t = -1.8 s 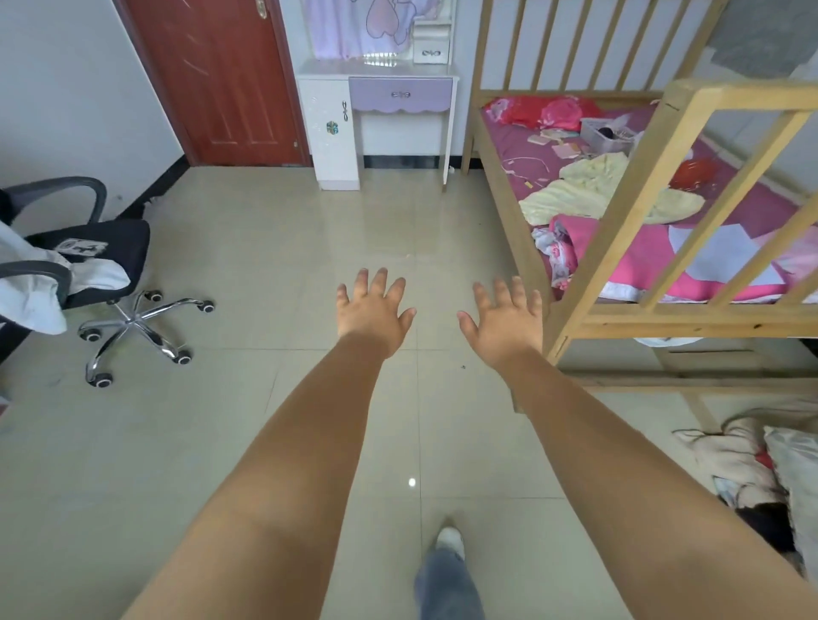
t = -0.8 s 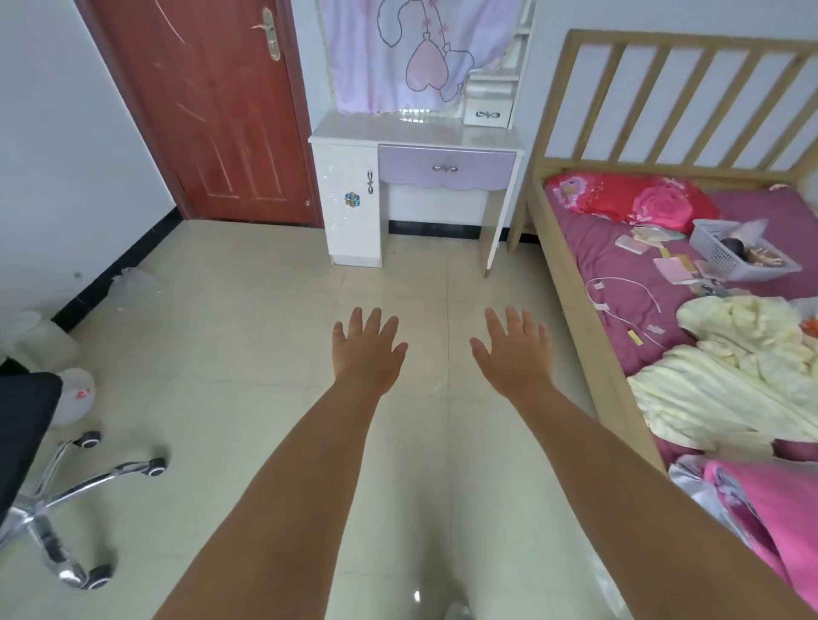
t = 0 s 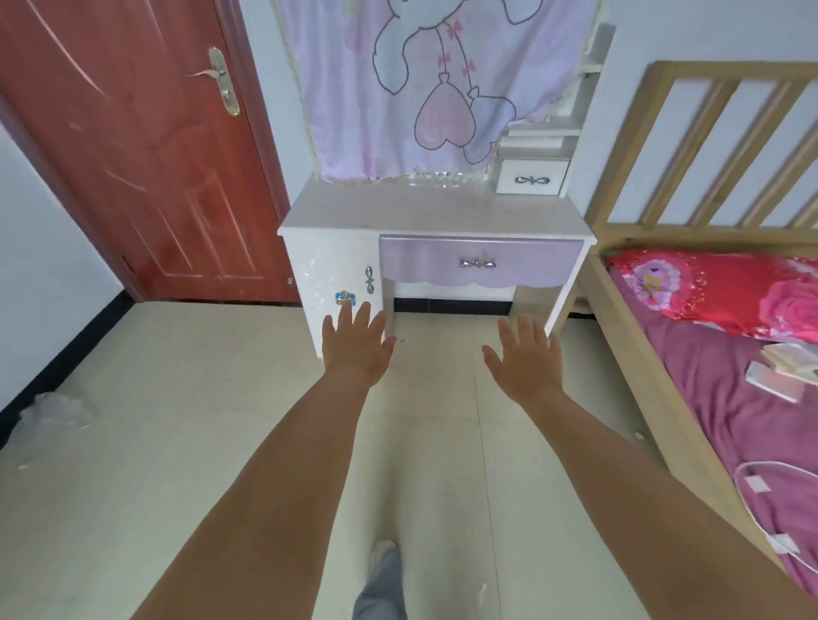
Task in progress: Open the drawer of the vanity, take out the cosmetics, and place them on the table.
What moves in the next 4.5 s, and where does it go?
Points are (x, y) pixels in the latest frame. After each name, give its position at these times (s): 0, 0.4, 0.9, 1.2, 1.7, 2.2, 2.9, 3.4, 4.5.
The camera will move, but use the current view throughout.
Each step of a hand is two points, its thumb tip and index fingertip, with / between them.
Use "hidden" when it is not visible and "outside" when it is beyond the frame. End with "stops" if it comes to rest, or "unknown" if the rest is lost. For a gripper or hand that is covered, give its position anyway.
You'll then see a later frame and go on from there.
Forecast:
wide drawer with lavender front: (479, 263) (479, 263) (479, 263) (481, 263) (488, 282) (489, 298) (498, 325) (506, 354) (506, 354)
left hand: (390, 331)/(381, 306) (403, 247)/(400, 236) (422, 236)/(420, 229) (416, 244)/(417, 235) (408, 255)/(403, 260) (402, 280)/(403, 268) (411, 275)/(409, 274) (404, 275)/(411, 264) (384, 268)/(399, 242)
right hand: (487, 346)/(501, 314) (461, 262)/(475, 248) (469, 255)/(467, 265) (463, 258)/(460, 254) (465, 277)/(461, 286) (454, 269)/(461, 271) (433, 272)/(438, 277) (421, 277)/(434, 269) (427, 271)/(424, 260)

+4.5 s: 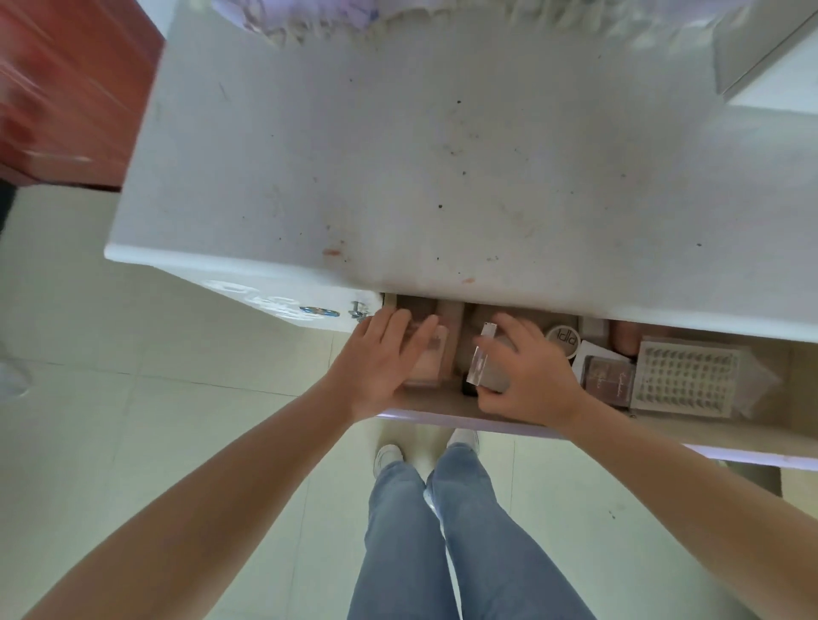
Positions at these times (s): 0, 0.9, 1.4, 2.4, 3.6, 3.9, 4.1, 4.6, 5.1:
tan four-pan makeup palette: (422, 353) (188, 214) (172, 203) (165, 211) stops
square silver box with ring design: (492, 358) (252, 206) (245, 198) (250, 205) stops
peach cosmetic tube: (449, 326) hidden hidden (439, 318) (346, 204) (333, 235) (334, 236) (320, 210) (320, 210)
dark UNNY bottle with square cap: hidden hidden hidden (492, 388) (427, 202) (410, 201) (401, 211) (390, 213) (390, 213)
mauve square eyeshadow case: (608, 381) (608, 381) (608, 381) (608, 381) (608, 381) (608, 381) (608, 381) (608, 381) (596, 368)
left hand: (383, 378)/(423, 314) (152, 255)/(171, 177) (156, 225)/(157, 154) (448, 356)/(431, 318) (346, 217)/(327, 191) (355, 188)/(321, 147) (350, 178)/(318, 157) (360, 214)/(357, 168) (490, 361)/(484, 330)
right hand: (488, 406)/(482, 356) (237, 235)/(252, 191) (223, 233)/(249, 194) (493, 397)/(509, 399) (434, 155)/(472, 154) (405, 169)/(440, 158) (400, 186)/(419, 173) (469, 259)/(490, 235) (570, 381)/(610, 367)

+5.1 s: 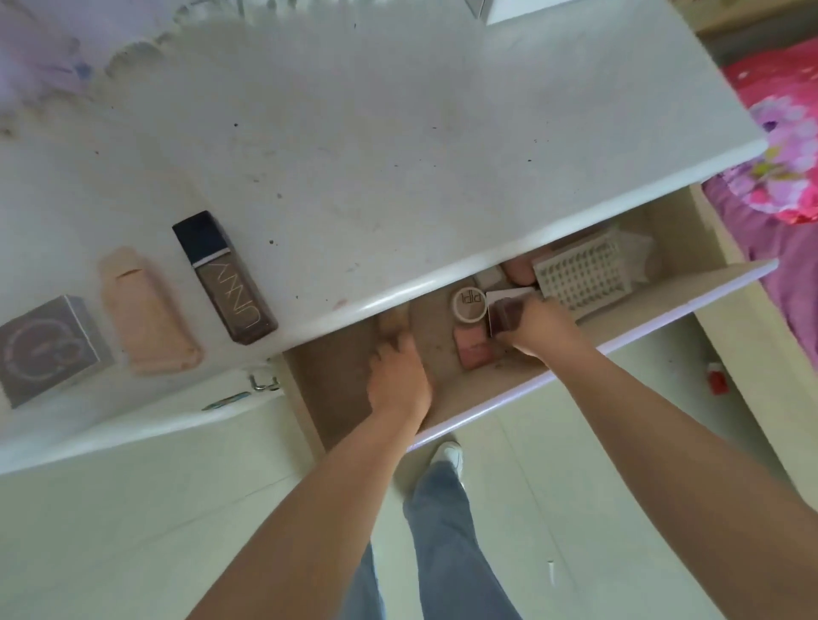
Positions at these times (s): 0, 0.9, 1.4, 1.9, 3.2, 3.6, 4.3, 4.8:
beige foundation bottle with black cap: (394, 323) (449, 381) (316, 241) (306, 243) (306, 262) stops
mauve square eyeshadow case: (514, 316) (517, 317) (413, 230) (395, 234) stops
small pink blush case: (473, 345) (473, 345) (473, 345) (473, 345) (481, 336) (480, 301) (476, 222) (477, 207)
rectangular silver-lavender box: (507, 299) (507, 299) (507, 299) (507, 299) (521, 314) (515, 317) (529, 180) (522, 175)
left hand: (419, 363)/(400, 337) (444, 413)/(425, 421) (324, 270)/(308, 275) (341, 270)/(318, 209) (482, 342)/(481, 327) (453, 357)/(451, 352) (479, 214)/(448, 186) (480, 222)/(463, 180)
right hand: (499, 340)/(526, 308) (546, 322)/(544, 300) (426, 251)/(413, 238) (426, 300)/(398, 263) (530, 356)/(531, 331) (516, 345)/(503, 295) (533, 202)/(490, 156) (539, 205)/(500, 156)

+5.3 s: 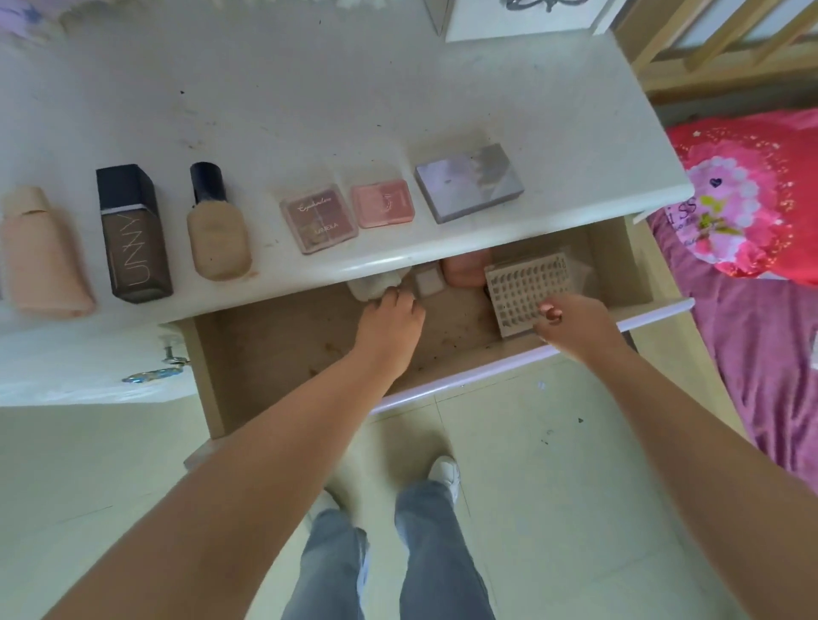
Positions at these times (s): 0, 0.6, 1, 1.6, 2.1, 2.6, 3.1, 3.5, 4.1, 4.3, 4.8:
small round white concealer jar: (421, 317) (446, 331) (512, 300) (594, 182) (569, 170) (547, 161) (539, 167) stops
false eyelash tray: (530, 294) (529, 293) (561, 302) (684, 165) (617, 164) (597, 159) (605, 165) stops
dark nine-pan eyeshadow palette: hidden hidden (507, 292) (507, 292) (507, 292) (507, 292) (516, 290) (519, 296) (569, 138) (549, 99) (529, 95)
clear square powder compact: (577, 277) (577, 277) (577, 277) (577, 277) (577, 277) (577, 277) (558, 282) (562, 280) (644, 125) (614, 85) (582, 87)
left hand: (385, 357)/(402, 314) (448, 343)/(436, 313) (521, 314)/(510, 267) (609, 191)/(581, 161) (553, 167)/(546, 148) (562, 175)/(549, 148) (533, 309)/(513, 275) (535, 327)/(509, 293) (596, 173)/(579, 104) (565, 122)/(557, 76) (546, 111)/(538, 57)
right hand: (539, 318)/(538, 307) (535, 281)/(518, 246) (600, 310)/(593, 298) (742, 133)/(734, 105) (622, 117)/(577, 112) (618, 123)/(594, 113) (579, 289)/(563, 255) (579, 306)/(567, 256) (669, 163)/(662, 96) (645, 105)/(622, 51) (614, 104)/(585, 64)

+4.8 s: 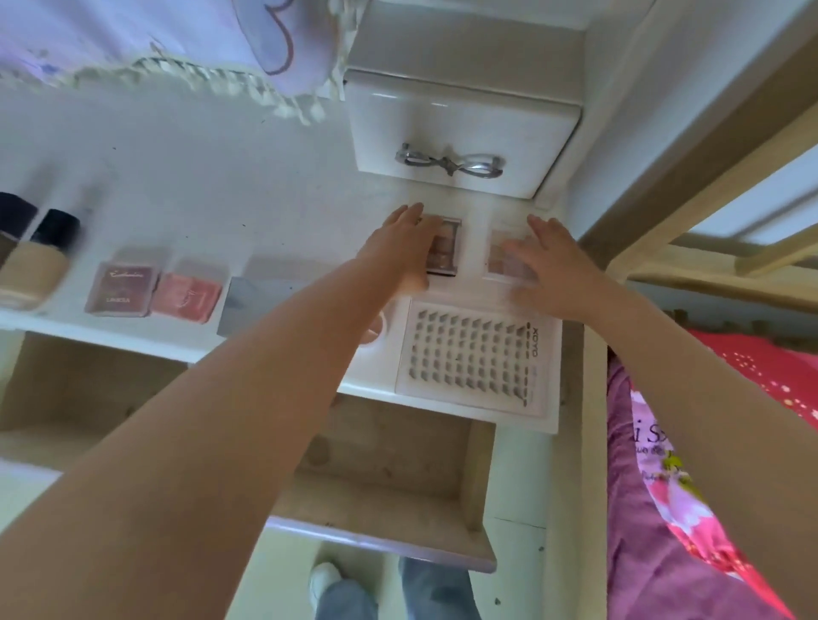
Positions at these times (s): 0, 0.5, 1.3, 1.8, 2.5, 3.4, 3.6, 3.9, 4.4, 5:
wide drawer with lavender front: (294, 467) (294, 467) (209, 470) (208, 477) (250, 444) stops
clear square powder compact: (514, 256) (532, 244) stops
white oval cosmetic bottle: (213, 367) (213, 367) (213, 367) (213, 367) (243, 405) (289, 213) (286, 211) (280, 225) stops
rounded coral-pink compact: (299, 403) (299, 403) (284, 415) (312, 441) (326, 430) (352, 228) (350, 230) stops
tiny square single eyeshadow: (272, 400) (272, 400) (272, 400) (272, 400) (272, 400) (272, 400) (272, 400) (272, 400) (229, 418) (202, 246)
left hand: (417, 271)/(437, 215) (241, 464)/(257, 455) (176, 512)/(209, 468) (199, 485)/(189, 509) (231, 425)/(231, 390) (297, 221)/(258, 188) (296, 224)/(250, 194) (191, 401)/(185, 370) (132, 454)/(124, 433) (116, 442)/(116, 426)
right hand: (509, 291)/(499, 237) (323, 477)/(317, 448) (269, 431)/(258, 378) (302, 467)/(286, 396) (307, 449)/(321, 396) (347, 256)/(344, 213) (341, 257)/(341, 206) (241, 426)/(231, 424) (239, 442)/(206, 424) (183, 250)/(164, 209)

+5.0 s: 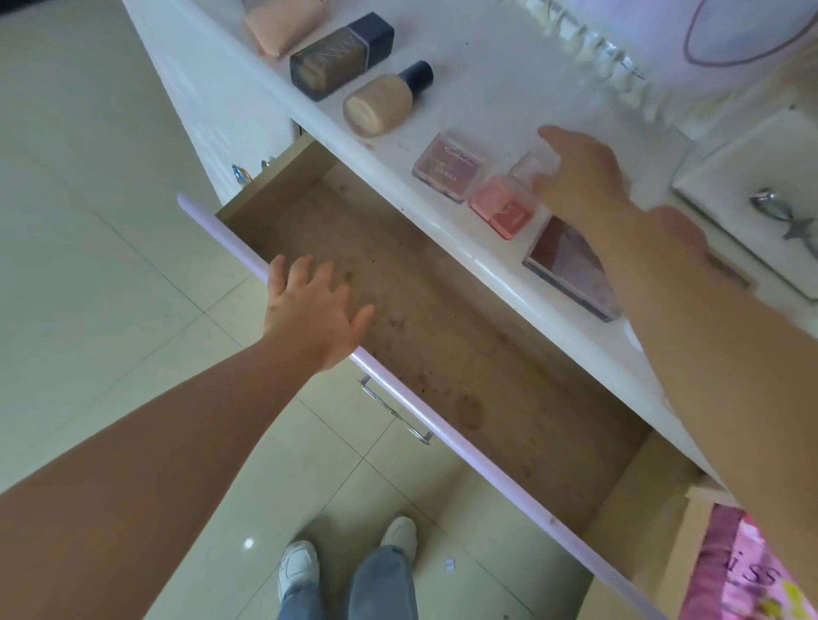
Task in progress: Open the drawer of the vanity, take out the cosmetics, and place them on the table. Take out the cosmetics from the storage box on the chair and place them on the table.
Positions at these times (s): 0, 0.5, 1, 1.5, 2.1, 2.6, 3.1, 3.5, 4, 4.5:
wide drawer with lavender front: (422, 358) (429, 359) (471, 336) (483, 320) (378, 391) hidden hidden hidden hidden hidden
left hand: (367, 297)/(344, 282) (406, 383)/(386, 350) (424, 319)/(439, 253) (405, 331)/(424, 282) unknown
right hand: (538, 167)/(538, 122) (454, 437)/(476, 446) (527, 358)/(565, 340) (527, 349)/(545, 327) unknown

